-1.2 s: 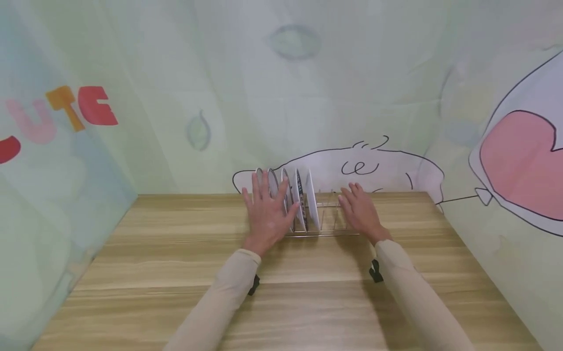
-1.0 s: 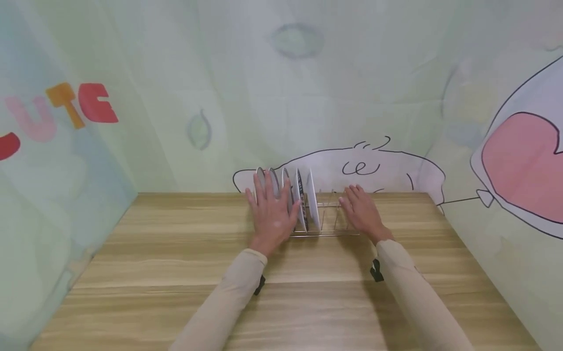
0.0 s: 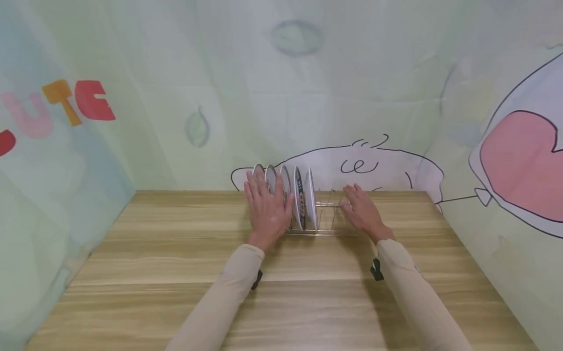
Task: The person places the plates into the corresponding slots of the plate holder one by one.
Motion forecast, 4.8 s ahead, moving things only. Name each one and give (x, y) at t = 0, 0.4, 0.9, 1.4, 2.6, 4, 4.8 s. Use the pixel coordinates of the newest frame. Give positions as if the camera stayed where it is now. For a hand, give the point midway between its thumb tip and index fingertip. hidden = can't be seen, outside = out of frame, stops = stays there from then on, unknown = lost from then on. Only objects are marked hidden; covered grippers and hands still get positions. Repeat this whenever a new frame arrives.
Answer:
left hand: (276, 182) (275, 179) (269, 176) (266, 173) (267, 167) (276, 165) (289, 187)
right hand: (333, 194) (333, 198) (333, 202) (332, 208) (323, 226) (318, 236) (317, 221)

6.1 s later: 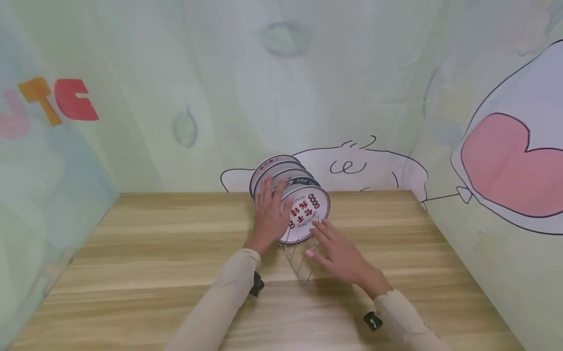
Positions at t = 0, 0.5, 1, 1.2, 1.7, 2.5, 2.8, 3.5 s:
left hand: (277, 186) (272, 186) (270, 184) (270, 183) (268, 183) (287, 239) stops
right hand: (298, 238) (286, 248) (276, 256) (274, 257) (275, 255) (285, 249) stops

